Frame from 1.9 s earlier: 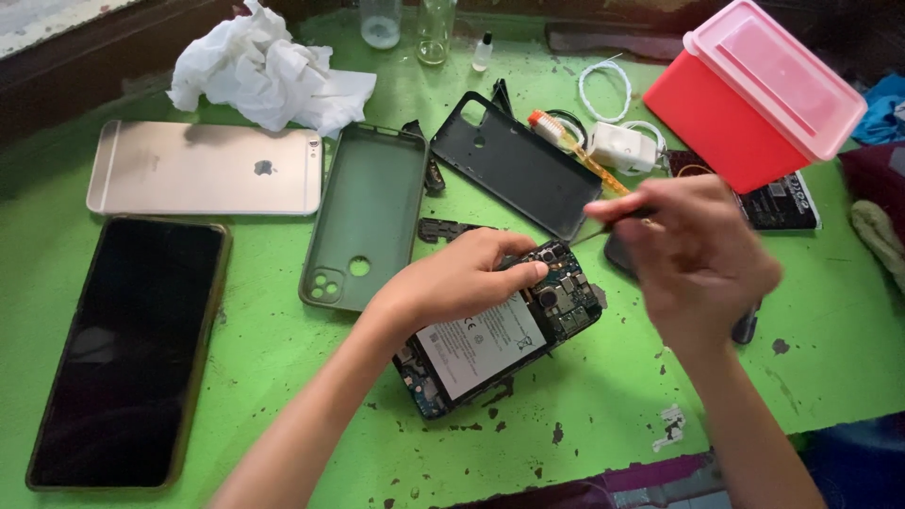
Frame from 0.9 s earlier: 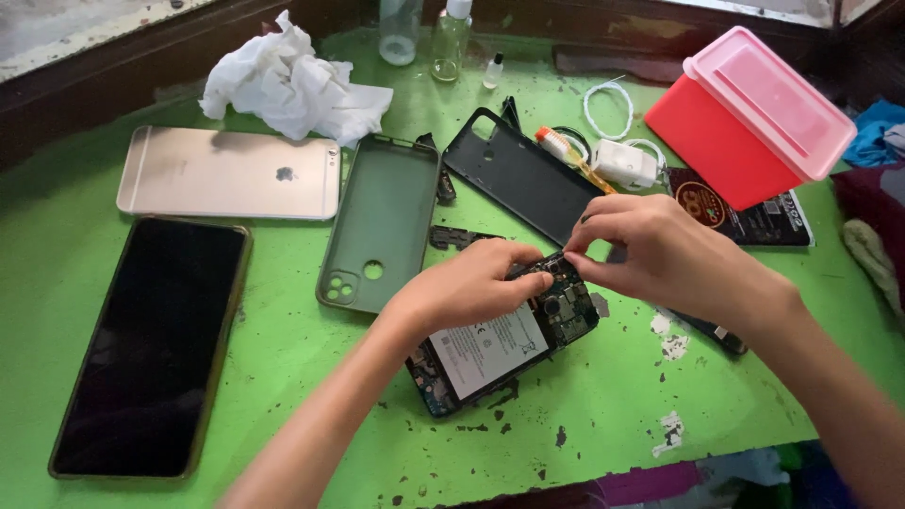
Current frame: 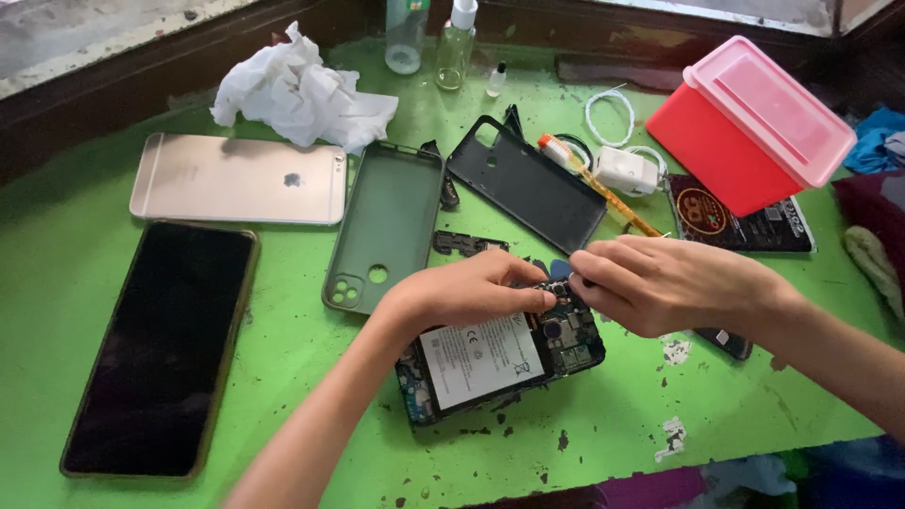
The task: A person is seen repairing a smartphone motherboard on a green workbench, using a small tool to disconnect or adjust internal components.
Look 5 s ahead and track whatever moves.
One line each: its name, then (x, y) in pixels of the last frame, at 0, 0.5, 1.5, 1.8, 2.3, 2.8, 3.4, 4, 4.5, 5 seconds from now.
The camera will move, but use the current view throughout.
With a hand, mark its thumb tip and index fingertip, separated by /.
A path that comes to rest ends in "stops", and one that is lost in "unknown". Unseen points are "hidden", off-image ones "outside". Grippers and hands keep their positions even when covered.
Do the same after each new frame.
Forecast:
small black screwdriver: (608, 235) (610, 234) hidden hidden (617, 250) hidden hidden (641, 207) (632, 236) (616, 246)
left hand: (555, 300)/(527, 318) (555, 283)/(540, 306) (549, 293)/(513, 301) (555, 316)/(512, 321) (557, 302)/(534, 324) (556, 298)/(550, 287) (555, 323)/(518, 334) (551, 295)/(580, 258) (556, 280)/(580, 248) (550, 279)/(576, 246)
right hand: (595, 278)/(570, 272) (580, 267)/(581, 261) (573, 276)/(582, 271) (592, 306)/(592, 302) (588, 296)/(585, 289) (576, 284)/(587, 286) (579, 308)/(592, 301) (639, 224)/(654, 131) (632, 239)/(658, 206) (621, 250)/(636, 227)

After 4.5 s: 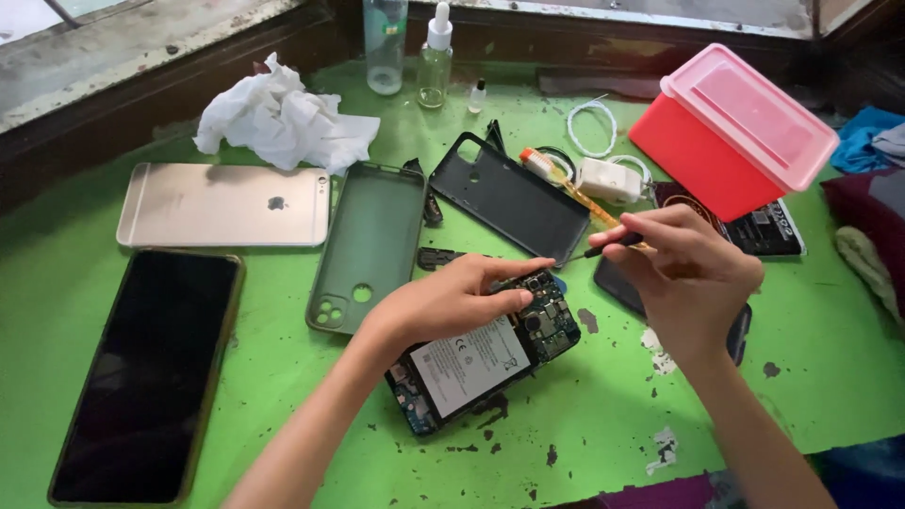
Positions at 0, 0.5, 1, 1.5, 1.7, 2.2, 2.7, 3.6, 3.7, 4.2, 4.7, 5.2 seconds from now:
small black screwdriver: (605, 249) (589, 259) (585, 261) (580, 257) (576, 262) (573, 258) (575, 261) (578, 252) (572, 254) (573, 259) (579, 261) (574, 255)
right hand: (606, 251)/(628, 219) (594, 263)/(607, 240) (587, 266)/(600, 246) (595, 264)/(617, 230) (557, 288)/(590, 255) (579, 268)/(591, 245) (581, 262)/(605, 268) (578, 253)/(601, 224) (576, 263)/(586, 242) (575, 257)/(592, 244) (570, 266)/(601, 248) (589, 259)/(592, 242)

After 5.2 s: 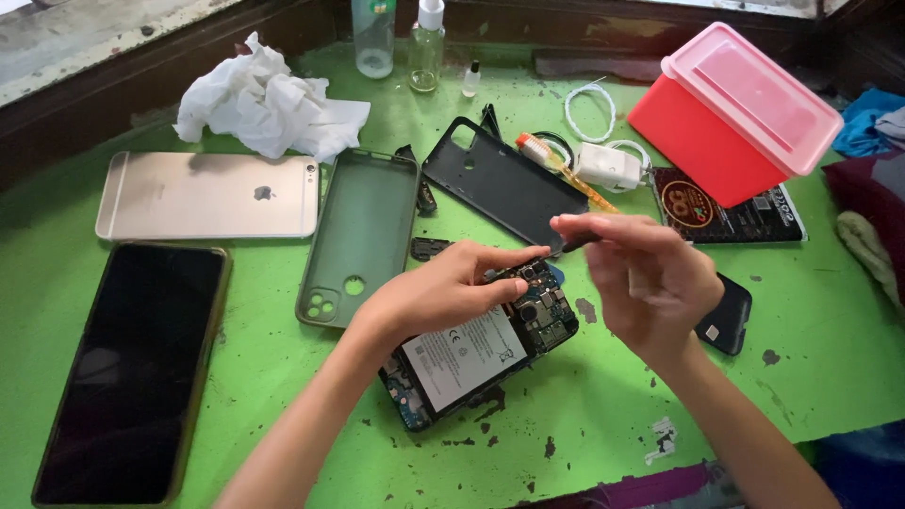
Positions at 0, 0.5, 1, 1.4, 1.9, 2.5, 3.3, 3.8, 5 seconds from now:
opened smartphone with exposed battery and motherboard: (477, 345) (477, 345) (476, 346) (477, 346) (477, 345) (476, 346) (475, 346) (475, 346) (467, 368)
small black screwdriver: (573, 245) (579, 239) (573, 246) (574, 244) (576, 252) (572, 245) (603, 254) hidden (614, 281)
left hand: (525, 284)/(552, 250) (524, 283)/(552, 248) (525, 283)/(551, 249) (525, 284)/(550, 248) (528, 285)/(551, 250) (527, 284)/(548, 251) (524, 290)/(540, 256) (527, 292)/(544, 257) (520, 318)/(545, 313)
right hand: (589, 248)/(592, 231) (586, 241)/(610, 206) (571, 247)/(595, 235) (585, 244)/(589, 234) (559, 265)/(590, 241) (590, 244)/(583, 239) (556, 262)/(545, 253) (545, 268)/(552, 277) (568, 304)/(578, 314)

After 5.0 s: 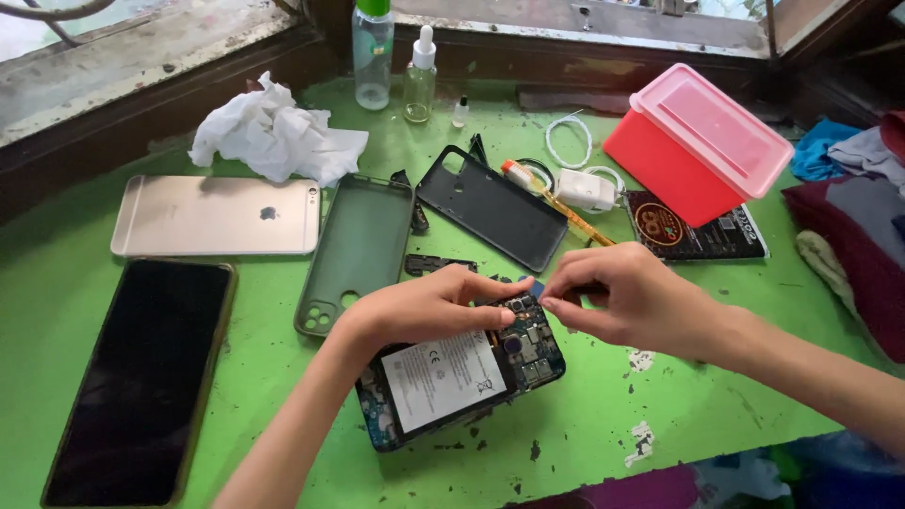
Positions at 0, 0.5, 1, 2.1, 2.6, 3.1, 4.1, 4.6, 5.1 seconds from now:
opened smartphone with exposed battery and motherboard: (458, 372) (458, 362) (457, 363) (462, 374) (451, 389) (454, 376) (471, 360) (479, 230) (476, 202)
small black screwdriver: (588, 290) hidden hidden hidden hidden (610, 292) (604, 276) (602, 269) (584, 271)
left hand: (506, 325)/(529, 321) (509, 310)/(524, 278) (512, 320)/(533, 296) (503, 329)/(528, 328) (505, 328)/(538, 329) (507, 332)/(531, 313) (490, 258)/(508, 283) (357, 163)/(448, 177) (466, 220)/(454, 173)
right hand: (549, 311)/(557, 320) (523, 299)/(533, 300) (520, 286)/(540, 289) (539, 297)/(558, 304) (539, 321)/(554, 331) (569, 304)/(565, 304) (544, 291)/(544, 297) (580, 220)/(574, 225) (574, 222)/(563, 224)

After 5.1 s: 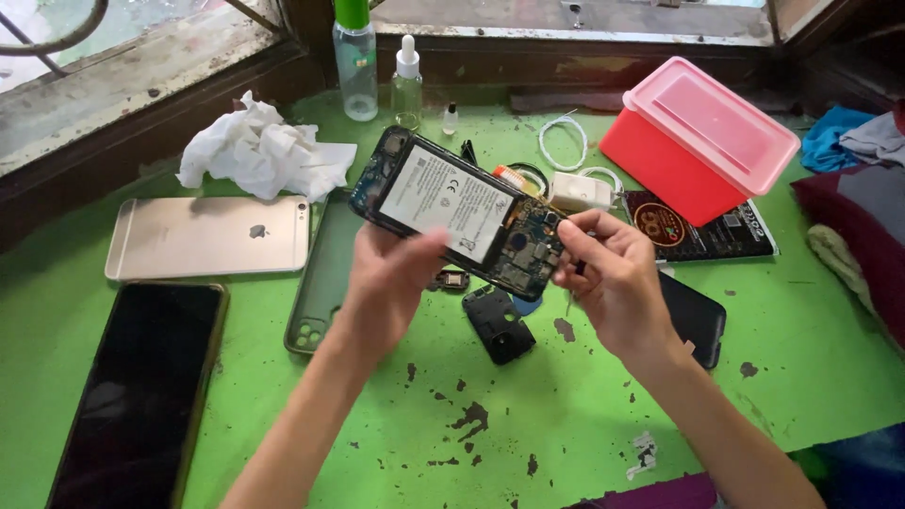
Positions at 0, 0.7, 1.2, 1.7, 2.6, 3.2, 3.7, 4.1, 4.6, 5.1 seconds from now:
opened smartphone with exposed battery and motherboard: (460, 212) (439, 218) (409, 208) (426, 219) (430, 226) (431, 228) (426, 229) stops
small black screwdriver: (575, 279) (542, 299) (578, 271) (621, 236) (560, 287) (557, 288) (544, 281) stops
left hand: (447, 233)/(437, 183) (497, 261)/(412, 177) (477, 255)/(374, 168) (489, 258)/(404, 184) (482, 266)/(417, 198) (483, 266)/(416, 193) (477, 262)/(408, 195) (478, 263)/(408, 196) (476, 265)/(410, 201) (475, 261)/(408, 194)
right hand: (562, 229)/(552, 231) (528, 254)/(526, 259) (527, 265)/(503, 247) (598, 262)/(622, 212) (561, 288)/(576, 278) (562, 291)/(575, 279) (552, 289)/(564, 264) (556, 284)/(557, 278) (542, 287)/(565, 255) (537, 296)/(568, 280)

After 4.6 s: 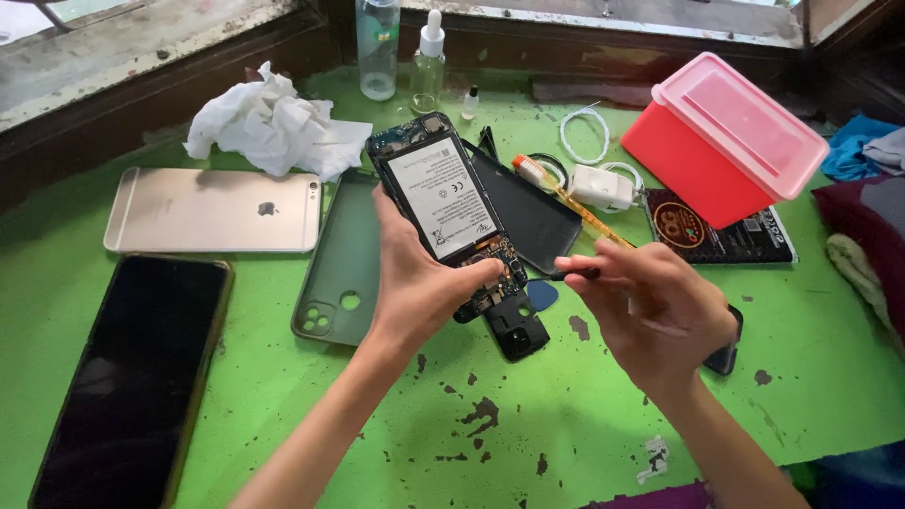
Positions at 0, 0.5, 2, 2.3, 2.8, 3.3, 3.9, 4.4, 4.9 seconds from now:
small black screwdriver: (568, 274) (573, 281) (575, 268) (572, 275) (583, 265) (585, 266) (657, 242) (586, 282) (563, 292)
right hand: (570, 283)/(598, 250) (564, 293)/(601, 277) (578, 276)/(622, 240) (543, 303)/(595, 261) (586, 276)/(616, 239) (569, 276)/(603, 259) (649, 264)/(652, 219) (537, 289)/(537, 277) (543, 295)/(536, 287)

